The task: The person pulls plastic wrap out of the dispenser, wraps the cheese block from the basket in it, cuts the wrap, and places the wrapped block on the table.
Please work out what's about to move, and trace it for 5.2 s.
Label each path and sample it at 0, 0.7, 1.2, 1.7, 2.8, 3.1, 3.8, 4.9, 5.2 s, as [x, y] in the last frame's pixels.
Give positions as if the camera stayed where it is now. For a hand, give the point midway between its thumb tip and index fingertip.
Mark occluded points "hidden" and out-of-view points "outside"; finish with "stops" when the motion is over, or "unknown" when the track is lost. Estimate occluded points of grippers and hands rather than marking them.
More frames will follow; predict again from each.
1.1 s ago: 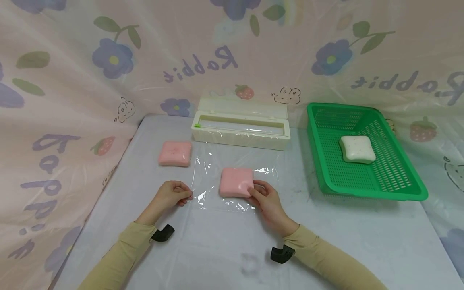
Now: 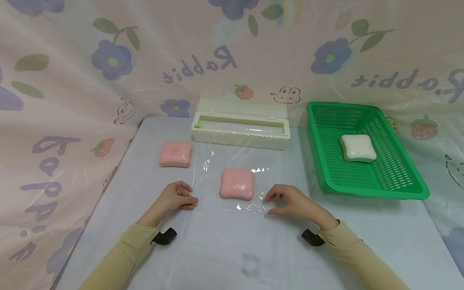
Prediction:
pink cheese block: [237, 184] [237, 184] [237, 184] [237, 184] [238, 180] [238, 177] [240, 160] [244, 147] [244, 147]
clear plastic wrap sheet: [235, 177] [238, 175] [239, 173] [238, 172] [239, 164] [240, 162] [241, 154] [244, 148] [245, 148]
left hand: [195, 198] [200, 204] [201, 189] [200, 182] [228, 195] [229, 188] [233, 154] [216, 149] [209, 144]
right hand: [269, 207] [279, 207] [278, 195] [274, 193] [248, 190] [249, 182] [253, 157] [272, 153] [277, 151]

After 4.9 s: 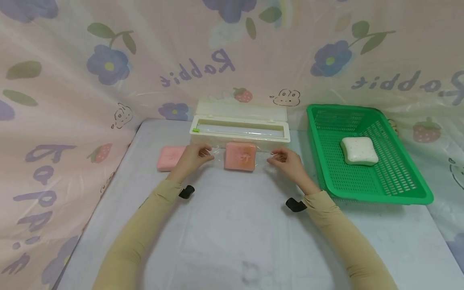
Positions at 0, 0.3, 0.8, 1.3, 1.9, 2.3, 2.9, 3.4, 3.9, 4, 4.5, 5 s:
clear plastic wrap sheet: [240, 157] [240, 156] [240, 156] [240, 158] [261, 159] stops
green slide cutter: [196, 130] [196, 130] [196, 130] [196, 130] [196, 130] [196, 130] [196, 130] [197, 131] [197, 130] [197, 130] [198, 130] [232, 133]
left hand: [214, 153] [208, 148] [210, 147] [208, 150] [190, 134] [198, 131] [200, 132] [199, 132] stops
right hand: [272, 156] [277, 155] [278, 152] [275, 155] [280, 134] [244, 121] [212, 119] [196, 126] [196, 127] [196, 127] [201, 127] [233, 131]

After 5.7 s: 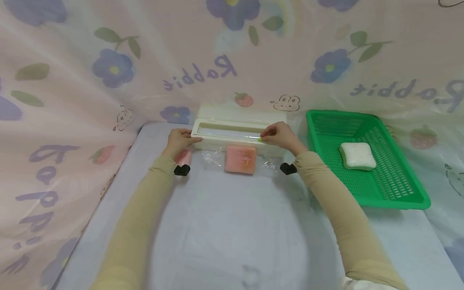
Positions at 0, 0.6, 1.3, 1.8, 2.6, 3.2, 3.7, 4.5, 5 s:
pink cheese block: [240, 160] [240, 160] [240, 160] [242, 161] [242, 169] [240, 181] stops
clear plastic wrap sheet: [240, 160] [240, 160] [239, 161] [240, 160] [242, 168] [240, 181] stops
green slide cutter: [260, 139] [285, 142] stops
left hand: [198, 136] [197, 137] [201, 143] [217, 157] [217, 161] [209, 168] [224, 181] [230, 177] [231, 177]
right hand: [264, 138] [288, 142] [279, 160] [267, 159] [274, 172] [279, 172] [269, 176] [255, 207] [240, 213]

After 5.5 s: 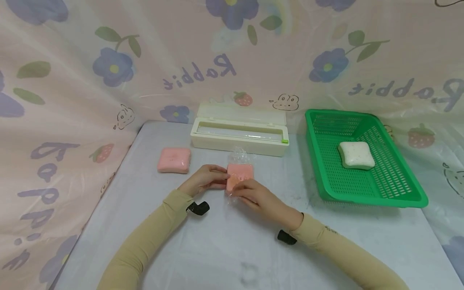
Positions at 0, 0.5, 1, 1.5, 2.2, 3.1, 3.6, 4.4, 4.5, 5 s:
pink cheese block: [240, 179] [240, 181] [240, 182] [240, 182] [241, 180] [240, 182] [248, 180] [252, 182] [252, 182] [248, 178]
clear plastic wrap sheet: [240, 176] [240, 178] [240, 178] [240, 178] [241, 174] [240, 178] [246, 177] [251, 182] [251, 182] [244, 181]
left hand: [230, 175] [231, 175] [231, 177] [230, 175] [228, 170] [226, 166] [235, 175] [257, 146] [258, 148] [239, 154]
right hand: [237, 200] [241, 182] [242, 179] [250, 188] [235, 201] [265, 181] [270, 169] [276, 199] [270, 202] [274, 180]

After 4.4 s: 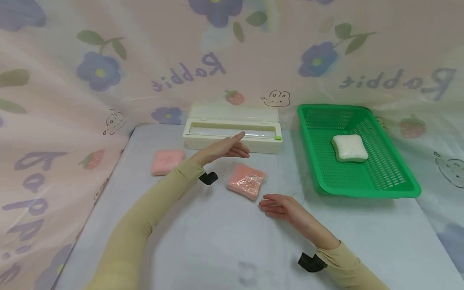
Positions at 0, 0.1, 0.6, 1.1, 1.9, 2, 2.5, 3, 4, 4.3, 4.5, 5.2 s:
pink cheese block: [246, 181] [246, 181] [242, 177] [238, 175] [239, 175] [240, 174] [238, 174] [239, 174] [239, 174] [239, 173] [237, 168] [232, 168]
clear plastic wrap sheet: [245, 180] [245, 180] [239, 180] [239, 180] [239, 178] [240, 177] [239, 174] [239, 174] [239, 174] [239, 173] [237, 168] [232, 168]
left hand: [249, 144] [251, 146] [232, 154] [221, 171] [229, 178] [230, 178] [229, 176] [229, 176] [224, 169] stops
right hand: [271, 197] [265, 201] [268, 178] [256, 166] [245, 201] [245, 196] [241, 172] [244, 172] [231, 188] [236, 181] [239, 169] [243, 155]

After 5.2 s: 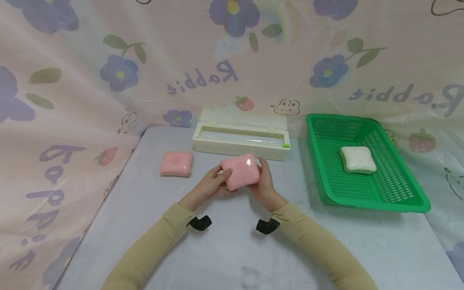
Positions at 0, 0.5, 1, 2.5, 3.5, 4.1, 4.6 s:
pink cheese block: [241, 172] [207, 179] [179, 184] [174, 190] stops
clear plastic wrap sheet: [241, 172] [207, 179] [179, 184] [174, 190] stops
cream dispenser lid frame: [242, 135] [242, 135] [242, 135] [242, 135] [242, 127] stops
left hand: [233, 169] [198, 175] [170, 179] [173, 158] [211, 137] [216, 139] [216, 137]
right hand: [252, 159] [223, 176] [197, 187] [223, 170] [275, 141] stops

